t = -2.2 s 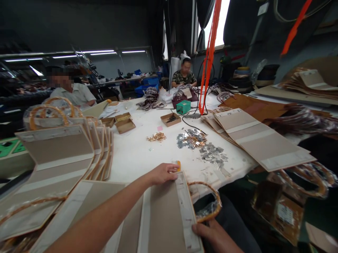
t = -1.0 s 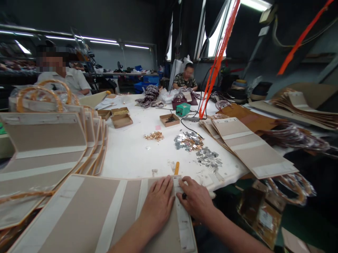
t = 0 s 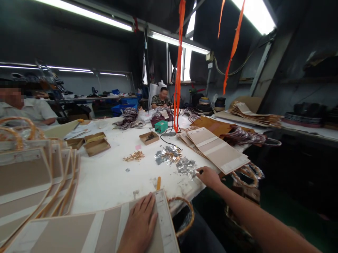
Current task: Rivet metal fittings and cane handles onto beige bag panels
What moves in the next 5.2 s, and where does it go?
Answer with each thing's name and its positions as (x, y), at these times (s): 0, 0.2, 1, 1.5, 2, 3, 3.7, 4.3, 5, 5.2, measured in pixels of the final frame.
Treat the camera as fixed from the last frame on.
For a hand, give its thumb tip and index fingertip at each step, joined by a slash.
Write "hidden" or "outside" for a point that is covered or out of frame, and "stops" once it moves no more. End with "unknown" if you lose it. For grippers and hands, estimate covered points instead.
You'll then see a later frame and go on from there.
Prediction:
beige bag panel with cane handles: (100, 235) (101, 233) outside outside outside outside outside outside outside outside
small dark-handled hand tool: (201, 171) (201, 168) (174, 183) (162, 192) (160, 194) (155, 185) (145, 190) (152, 187) (163, 192) (162, 191)
rectangular metal backing plate: hidden (197, 170) (166, 189) (156, 199) (156, 201) (146, 200) (142, 206) (147, 203) (160, 199) (159, 198)
left hand: (155, 214)/(154, 197) (155, 213)/(155, 196) (155, 217)/(155, 199) (155, 220)/(153, 201) (155, 219)/(154, 200) (155, 219)/(153, 200) (155, 220)/(152, 201) (155, 219)/(153, 199) outside/(164, 225) outside/(166, 230)
right hand: (197, 174)/(197, 171) (199, 170)/(199, 170) (171, 190)/(171, 193) (162, 201)/(159, 200) (160, 199)/(158, 200) (150, 177)/(156, 189) (135, 187)/(145, 197) (144, 183)/(152, 194) (160, 200)/(163, 195) (160, 199)/(162, 195)

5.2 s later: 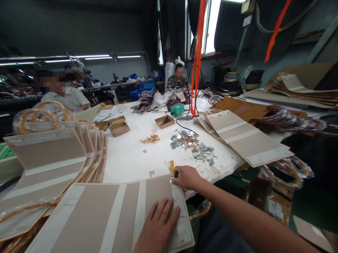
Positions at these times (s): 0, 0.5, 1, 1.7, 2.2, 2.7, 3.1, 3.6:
beige bag panel with cane handles: (116, 219) (119, 207) (116, 216) (111, 229) stops
small dark-handled hand tool: (176, 174) (179, 162) (179, 171) (179, 188) (178, 192) (178, 193) (179, 180) (171, 191)
square metal washer plate: hidden hidden (172, 147) (175, 201) stops
left hand: (171, 247)/(179, 210) (173, 219)/(176, 206) unknown
right hand: (174, 180)/(176, 177) (177, 167)/(177, 165) (173, 148)/(174, 145) (175, 194)/(174, 195) (177, 200)/(174, 200) (176, 199)/(175, 197) (169, 174)/(175, 182) (172, 174)/(176, 185)

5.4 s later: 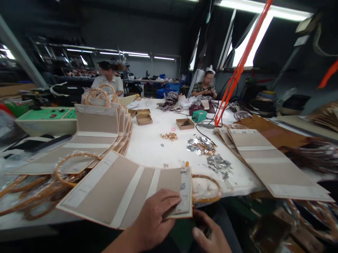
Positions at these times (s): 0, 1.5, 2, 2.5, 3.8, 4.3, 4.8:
beige bag panel with cane handles: (131, 193) hidden hidden (182, 208) (209, 217) (206, 218) (202, 221)
small dark-handled hand tool: (202, 226) hidden hidden (181, 175) (182, 189) (175, 193) (175, 192)
rectangular metal backing plate: (184, 174) hidden hidden hidden (171, 231) (172, 233) (172, 235)
square metal washer plate: (183, 186) hidden hidden (165, 219) (174, 200) (173, 203) (172, 207)

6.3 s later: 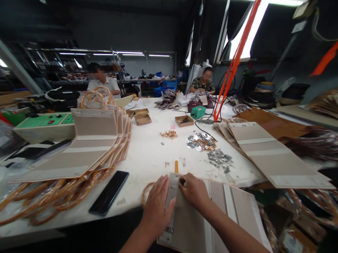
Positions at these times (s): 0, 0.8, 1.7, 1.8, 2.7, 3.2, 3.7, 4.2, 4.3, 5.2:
beige bag panel with cane handles: (214, 214) (209, 212) (207, 210) (206, 211) (204, 221) (204, 219) (206, 220) (203, 217) stops
small dark-handled hand tool: (183, 182) (179, 194) (220, 162) (220, 161) (184, 176) (181, 176) (183, 174) (179, 172) (176, 170) (175, 169)
rectangular metal backing plate: hidden hidden (213, 161) (214, 162) (175, 180) stops
left hand: (169, 198)/(170, 180) (173, 196)/(174, 179) (172, 193)/(173, 177) (172, 193)/(173, 178) (173, 193)/(174, 179) (171, 181)/(171, 172) (172, 180)/(172, 181) stops
right hand: (181, 184)/(181, 182) (178, 198)/(177, 184) (217, 163)/(218, 165) (217, 163)/(218, 165) (181, 182)/(178, 183) (180, 182)/(178, 182) (179, 177)/(180, 179) (178, 156)/(183, 168) (175, 158)/(181, 170) (174, 160)/(179, 173)

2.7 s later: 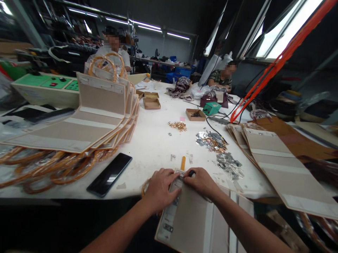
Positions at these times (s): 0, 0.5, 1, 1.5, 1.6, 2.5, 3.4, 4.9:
beige bag panel with cane handles: (203, 221) (203, 219) (204, 221) (203, 218) (202, 219) (202, 218) (281, 227) (282, 163)
small dark-handled hand tool: (191, 174) (188, 173) (192, 171) (193, 170) (190, 168) (189, 166) hidden hidden
rectangular metal backing plate: (168, 228) (168, 228) (168, 228) (168, 228) (168, 228) (168, 228) (281, 193) hidden
square metal washer plate: hidden (176, 199) (176, 199) (176, 199) (176, 199) (176, 199) (248, 207) hidden
left hand: (178, 188)/(180, 173) (177, 176)/(178, 166) (178, 175)/(177, 175) (178, 174)/(178, 173) (179, 175)/(178, 174) (178, 172)/(178, 174) (205, 159)/(200, 154) (91, 94)/(77, 96)
right hand: (187, 179)/(184, 178) (187, 178)/(184, 177) (186, 174)/(187, 175) (195, 153)/(197, 167) (191, 154)/(194, 168) (190, 156)/(192, 171) outside unknown

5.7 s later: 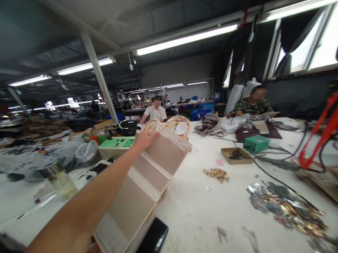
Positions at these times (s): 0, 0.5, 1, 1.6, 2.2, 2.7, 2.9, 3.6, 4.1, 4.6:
beige bag panel with cane handles: (145, 183) (201, 248) outside outside outside outside outside outside outside outside
left hand: (159, 133)/(156, 134) (238, 212)/(221, 204) (266, 248)/(263, 237) outside/(259, 245) outside outside outside outside outside outside

